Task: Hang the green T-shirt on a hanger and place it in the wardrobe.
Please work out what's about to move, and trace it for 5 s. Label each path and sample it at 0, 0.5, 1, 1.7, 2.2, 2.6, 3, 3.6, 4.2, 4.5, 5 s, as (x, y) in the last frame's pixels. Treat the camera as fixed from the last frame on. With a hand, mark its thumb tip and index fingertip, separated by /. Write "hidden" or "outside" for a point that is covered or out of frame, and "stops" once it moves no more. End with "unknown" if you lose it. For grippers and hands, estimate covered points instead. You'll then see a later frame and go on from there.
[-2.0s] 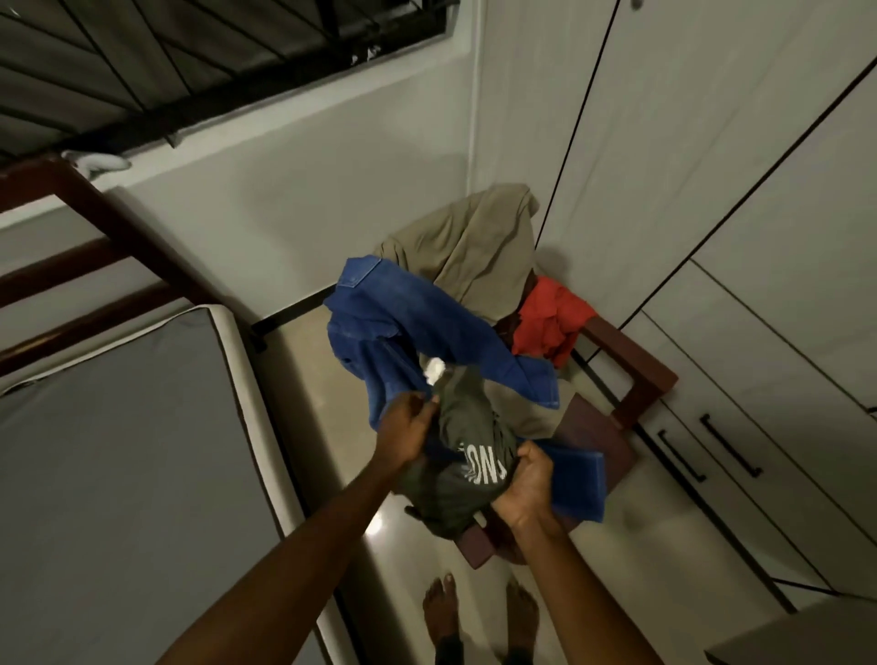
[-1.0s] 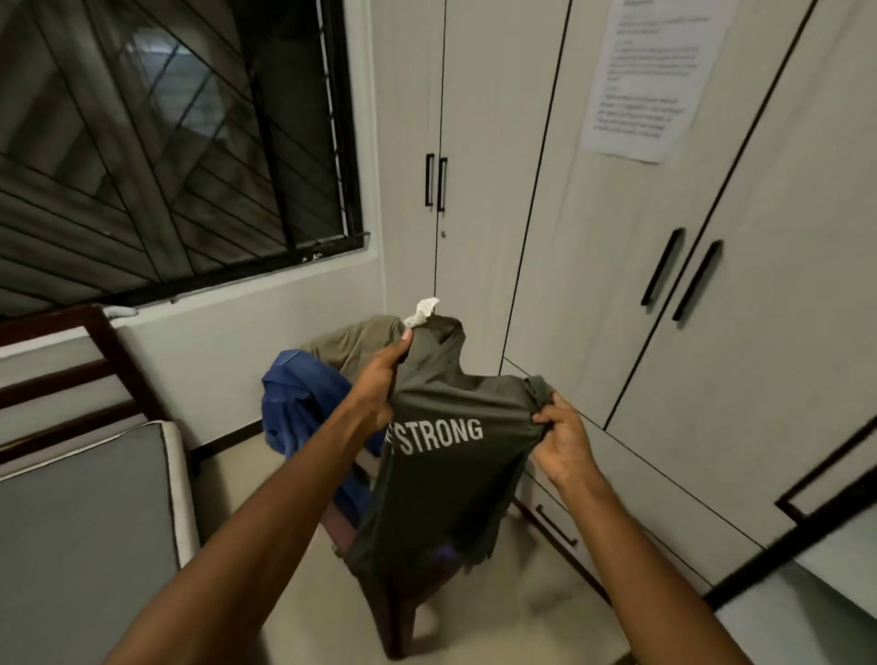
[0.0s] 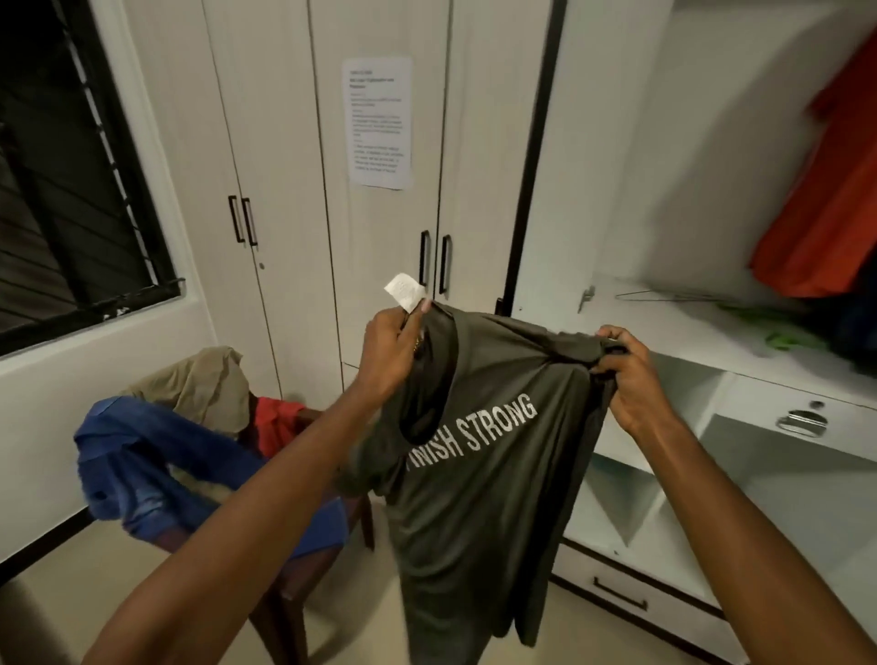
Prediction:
green FINISH STRONG T-shirt: (480, 459) (637, 463) (734, 395) (686, 364) (677, 363) (675, 364) (672, 360) (674, 355) (673, 352) (673, 351) (678, 358)
silver wire hanger: (671, 296) (671, 296) (671, 296) (671, 296) (671, 296) (671, 296) (671, 296) (661, 300) (682, 253) (693, 229) (692, 244)
left hand: (425, 303)/(418, 340) (692, 338)/(704, 331) (700, 350)/(659, 342) (644, 284)/(640, 290) (630, 300)/(622, 301) (661, 306)/(646, 305) (642, 298)/(637, 301) (639, 297)/(633, 298) (648, 296)/(641, 297) stops
right hand: (592, 375)/(592, 339) (691, 391)/(683, 375) (793, 305)/(798, 309) (762, 303)/(756, 305) (724, 313)/(724, 315) (721, 310)/(720, 312) (682, 299)/(676, 296) (667, 299)/(669, 295) (681, 262)/(677, 255) (690, 233)/(688, 231) (707, 229)/(696, 223)

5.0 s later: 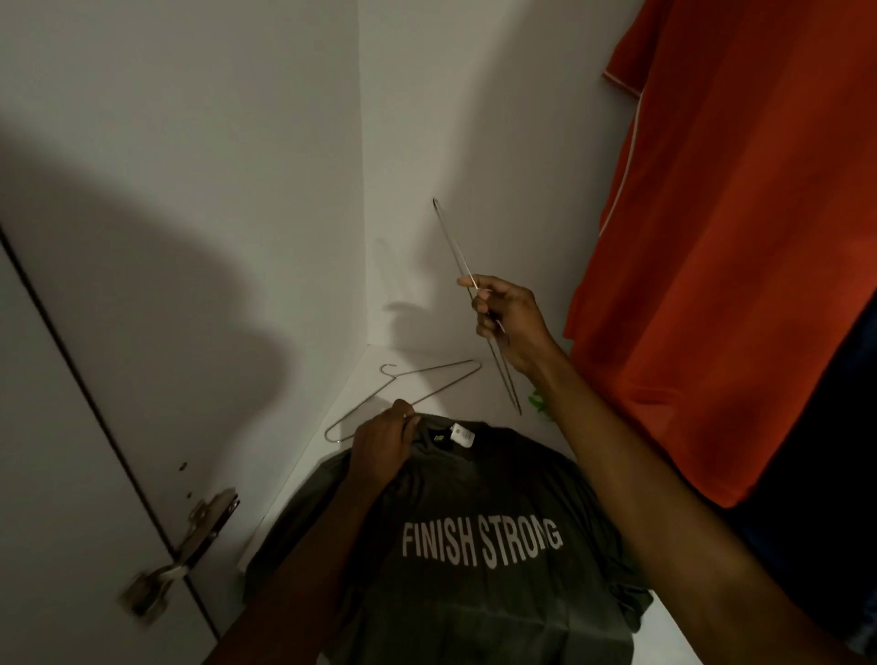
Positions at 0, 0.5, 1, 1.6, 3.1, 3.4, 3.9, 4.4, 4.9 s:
green FINISH STRONG T-shirt: (469, 551) (467, 546) (453, 528) (473, 509) (458, 564) (456, 560) (453, 555) (464, 597) outside
silver wire hanger: (478, 308) (444, 319) (426, 331) (494, 400) (450, 427) (439, 410) (440, 381) (485, 379) (546, 348)
left hand: (413, 414)/(406, 414) (419, 398)/(411, 401) (412, 370)/(411, 369) (388, 382)/(410, 369) (400, 456)/(415, 429) (405, 424)/(412, 404) (402, 388)/(405, 371) (419, 381)/(418, 377) (474, 369)/(480, 355)
right hand: (482, 298)/(463, 286) (476, 348)/(445, 301) (453, 344)/(437, 315) (527, 402)/(505, 398) (459, 421)/(459, 419) (451, 412)/(452, 406) (511, 391)/(502, 376) (615, 457)/(570, 386) (738, 398)/(712, 362)

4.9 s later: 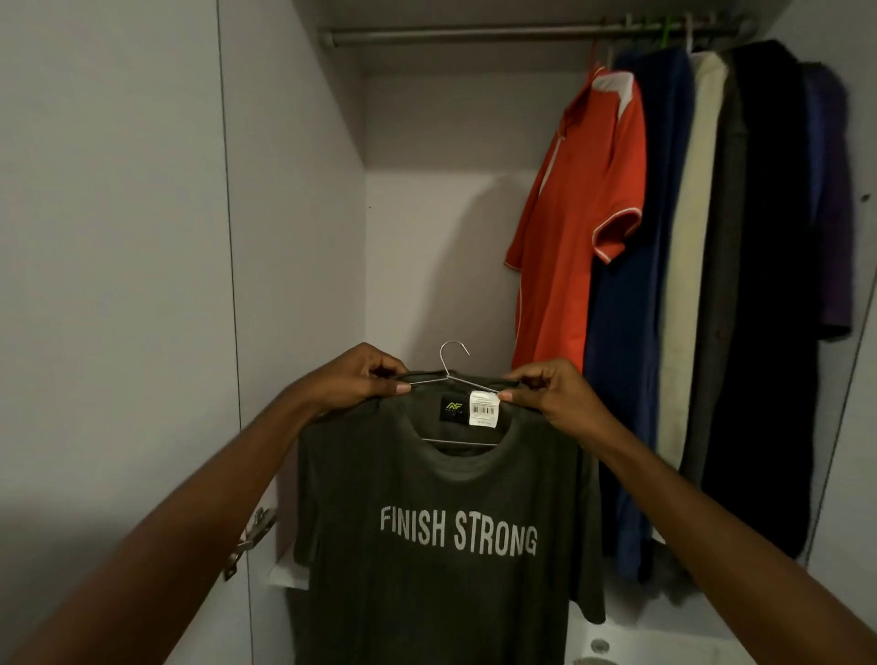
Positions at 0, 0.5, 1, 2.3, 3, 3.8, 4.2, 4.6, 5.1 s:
green FINISH STRONG T-shirt: (449, 535) (482, 624) (424, 654) (418, 390) (501, 250) (506, 206) (508, 205) (498, 208) (480, 216)
silver wire hanger: (451, 395) (470, 417) (457, 381) (486, 209) (526, 142) (551, 91) (551, 78) (545, 77) (534, 79)
left hand: (409, 390)/(413, 389) (383, 408)/(389, 413) (348, 389)/(361, 392) (379, 257)/(368, 286) (457, 203)/(453, 212) (512, 148)/(510, 149) (527, 121)/(522, 119) (535, 132)/(529, 130) (532, 164)/(516, 153)
right hand: (506, 397)/(501, 386) (582, 440)/(548, 412) (575, 394)/(561, 398) (618, 213)/(599, 229) (600, 111)/(607, 127) (594, 45)/(611, 50) (592, 31)/(601, 38) (576, 38)/(591, 52) (587, 57)/(602, 57)

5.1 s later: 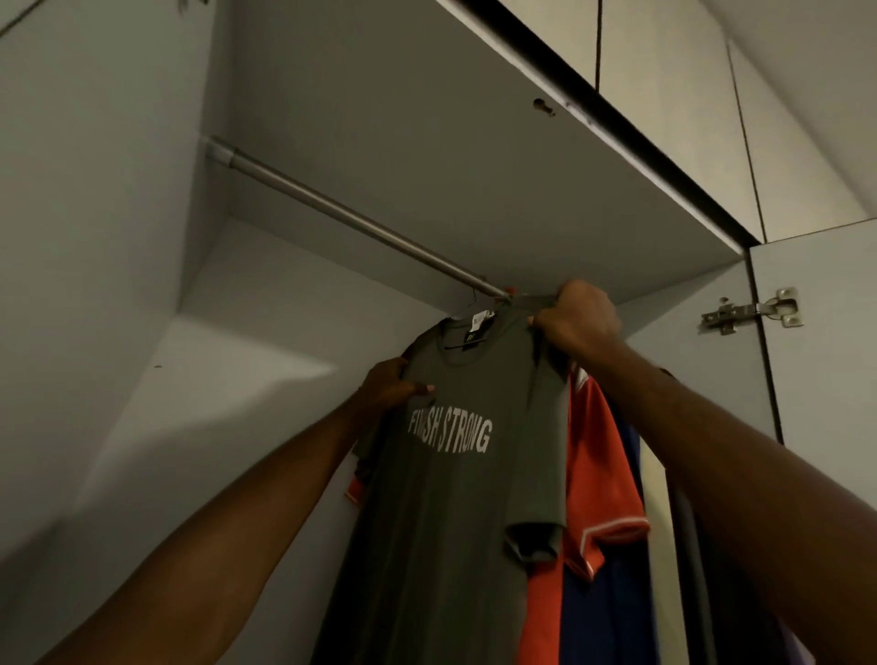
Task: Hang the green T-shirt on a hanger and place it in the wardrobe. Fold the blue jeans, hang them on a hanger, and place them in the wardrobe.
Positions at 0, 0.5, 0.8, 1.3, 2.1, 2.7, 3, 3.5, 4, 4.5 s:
green FINISH STRONG T-shirt: (449, 480) outside hidden hidden hidden hidden hidden hidden hidden hidden
silver wire hanger: (473, 313) (504, 308) (504, 308) (504, 308) hidden hidden hidden hidden hidden hidden
left hand: (436, 390)/(410, 369) (431, 517)/(373, 471) outside/(347, 554) unknown
right hand: (538, 318)/(553, 324) (585, 412)/(609, 382) (605, 574)/(616, 527) unknown

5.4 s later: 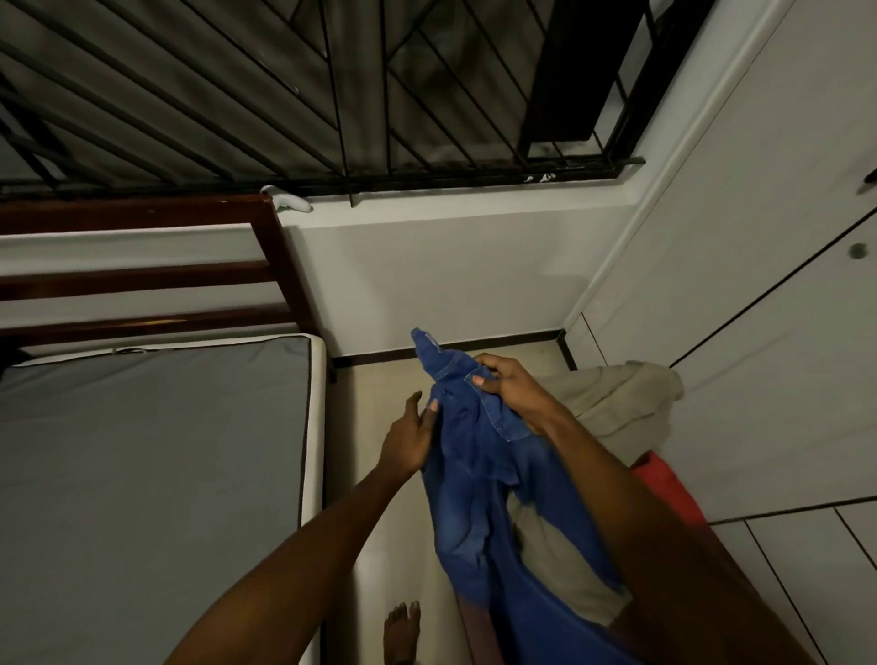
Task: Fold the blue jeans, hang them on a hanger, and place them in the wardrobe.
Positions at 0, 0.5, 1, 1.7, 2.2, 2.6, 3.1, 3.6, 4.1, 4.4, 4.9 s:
blue jeans: (486, 487) (576, 525) outside hidden hidden hidden hidden outside outside outside outside
left hand: (434, 401)/(419, 394) (493, 495)/(479, 498) outside unknown
right hand: (474, 382)/(466, 377) (708, 507)/(685, 478) unknown

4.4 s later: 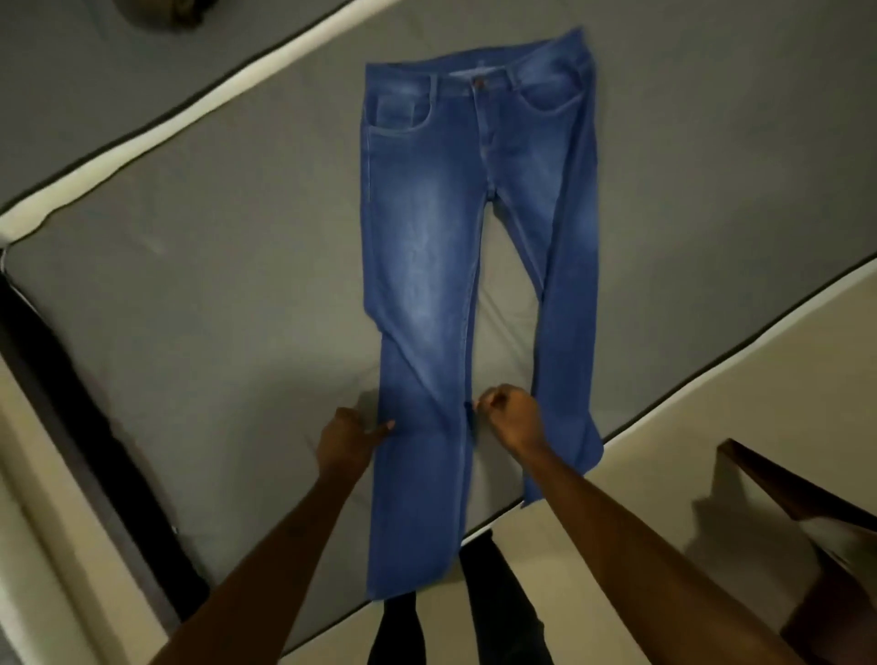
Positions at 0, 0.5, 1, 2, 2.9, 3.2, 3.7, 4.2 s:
blue jeans: (459, 261) (451, 282) (441, 307) (456, 313) (479, 334) (483, 338) (484, 334) (471, 324)
left hand: (394, 424)/(359, 425) (374, 485)/(376, 491) (335, 570)/(329, 565) (373, 568)/(354, 565) (602, 576)/(592, 566) (597, 569)/(591, 563) (543, 543)/(540, 539) (567, 594)/(553, 579)
right hand: (476, 409)/(485, 418) (427, 496)/(441, 484) (377, 576)/(381, 553) (498, 553)/(503, 545) unknown

